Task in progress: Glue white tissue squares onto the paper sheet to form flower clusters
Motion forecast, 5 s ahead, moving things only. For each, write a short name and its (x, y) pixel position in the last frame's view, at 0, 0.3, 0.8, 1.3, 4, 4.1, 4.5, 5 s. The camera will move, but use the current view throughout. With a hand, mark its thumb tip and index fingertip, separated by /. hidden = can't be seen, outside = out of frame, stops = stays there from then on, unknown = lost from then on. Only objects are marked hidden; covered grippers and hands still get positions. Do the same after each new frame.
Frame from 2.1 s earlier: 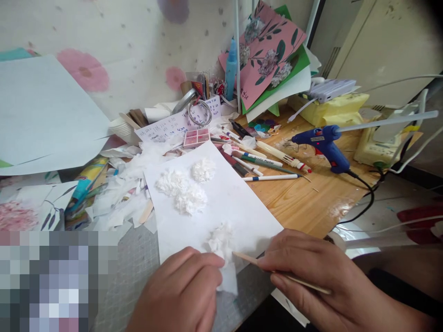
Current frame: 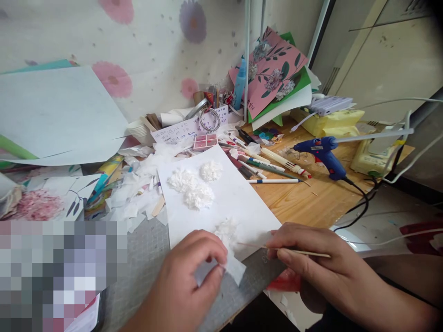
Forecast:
wooden craft stick: (284, 250) (277, 243) (280, 265) (275, 247) hidden (299, 219) (277, 231) (277, 225)
white tissue square: (230, 267) (232, 237) (243, 237) (237, 234) hidden hidden hidden hidden
white tissue square: hidden hidden hidden hidden (145, 204) (142, 200) (236, 234) (232, 230)
left hand: (215, 260)/(223, 268) (226, 233)/(224, 240) (234, 231)/(234, 237) (227, 229)/(228, 236) (141, 206)/(139, 205) (141, 202)/(143, 204) (230, 225)/(231, 231) (228, 229)/(226, 231)
right hand: (277, 250)/(265, 255) (271, 247)/(257, 247) (277, 269)/(257, 269) (267, 247)/(252, 248) unknown

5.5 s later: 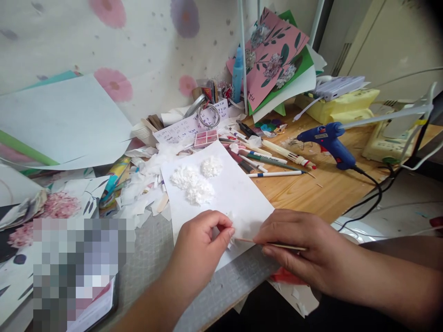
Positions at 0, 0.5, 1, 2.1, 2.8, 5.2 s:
wooden craft stick: (270, 244) (270, 229) (264, 241) (269, 227) (269, 224) (291, 225)
white tissue square: (235, 232) (234, 233) (226, 233) (230, 227) (225, 229) hidden
left hand: (231, 230)/(233, 234) (226, 229)/(231, 234) (223, 240)/(226, 234) (219, 240)/(233, 246) (215, 230)/(226, 226) (148, 167)/(152, 174)
right hand: (266, 251)/(256, 258) (267, 232)/(259, 237) (261, 243)/(251, 250) (266, 228)/(257, 236) (267, 227)/(257, 236) (283, 231)/(272, 231)

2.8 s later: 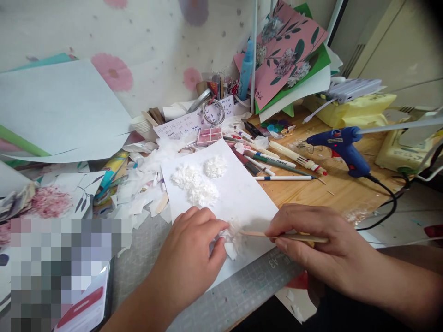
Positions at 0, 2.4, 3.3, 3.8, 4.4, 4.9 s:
wooden craft stick: (284, 236) (309, 239) (289, 246) (286, 243) (308, 240) (298, 237)
white tissue square: hidden (154, 165) (240, 234) (242, 233) (243, 236) (241, 237)
left hand: (220, 236)/(231, 232) (148, 165)/(153, 172) (241, 224)/(237, 229) (242, 223)/(237, 225) (239, 228)/(236, 238) (235, 228)/(235, 238)
right hand: (281, 239)/(270, 248) (301, 245)/(286, 243) (286, 255)/(272, 258) (281, 249)/(265, 248) (298, 243)/(290, 250) (292, 237)/(287, 246)

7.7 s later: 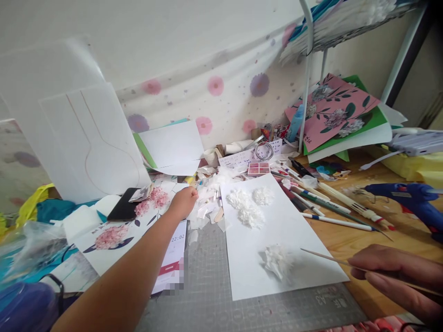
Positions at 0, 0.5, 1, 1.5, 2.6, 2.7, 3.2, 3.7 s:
wooden craft stick: hidden hidden (360, 278) (333, 269) (333, 266) (334, 267) (327, 255) (332, 255)
white tissue square: (200, 195) (202, 194) (203, 195) (285, 244) (285, 250) stops
left hand: (199, 195)/(197, 191) (200, 194)/(199, 193) (197, 193)/(197, 196) (281, 236)/(276, 237) (281, 240)/(281, 244) (276, 236)/(276, 239) (274, 251)/(280, 248) (273, 249)/(277, 254)

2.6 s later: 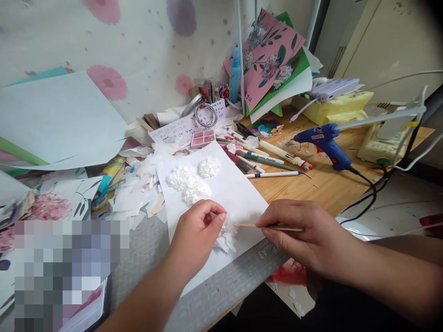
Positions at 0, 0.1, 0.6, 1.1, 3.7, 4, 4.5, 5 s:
wooden craft stick: (269, 227) (269, 227) (264, 216) (267, 216) (295, 223) (270, 228) (258, 223) (260, 221)
white tissue square: hidden hidden hidden hidden (142, 200) (217, 224) (223, 227) (222, 227)
left hand: (224, 214)/(225, 218) (218, 213)/(219, 215) (218, 229)/(223, 224) (218, 227)/(221, 231) (131, 203)/(137, 204) (204, 223)/(211, 228) (210, 226)/(217, 233) (209, 226)/(217, 232)
right hand: (268, 231)/(256, 237) (265, 228)/(256, 235) (256, 217)/(254, 229) (263, 217)/(261, 222) (294, 221)/(289, 230) (267, 230)/(261, 235) (256, 227)/(248, 231) (258, 223)/(256, 230)

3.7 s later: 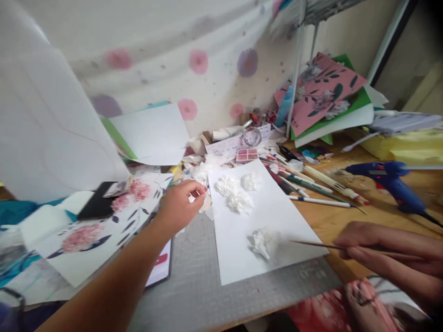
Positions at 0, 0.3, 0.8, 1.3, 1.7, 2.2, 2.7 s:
wooden craft stick: (353, 250) (323, 247) (309, 242) (311, 240) (310, 233) (310, 235) (279, 229)
white tissue square: (208, 197) (267, 232) (271, 237) (270, 236) (274, 234) (274, 242) (269, 239)
left hand: (201, 197)/(204, 199) (256, 228)/(263, 233) (259, 232)/(265, 240) (259, 232)/(266, 239) (262, 238)/(268, 247) (262, 242)/(267, 249) (260, 232)/(266, 232)
right hand: (352, 247)/(345, 255) (321, 248)/(313, 252) (306, 245)/(298, 247) (310, 241)/(306, 247) (306, 235)/(300, 238) (310, 236)/(303, 242) (289, 223)/(292, 233)

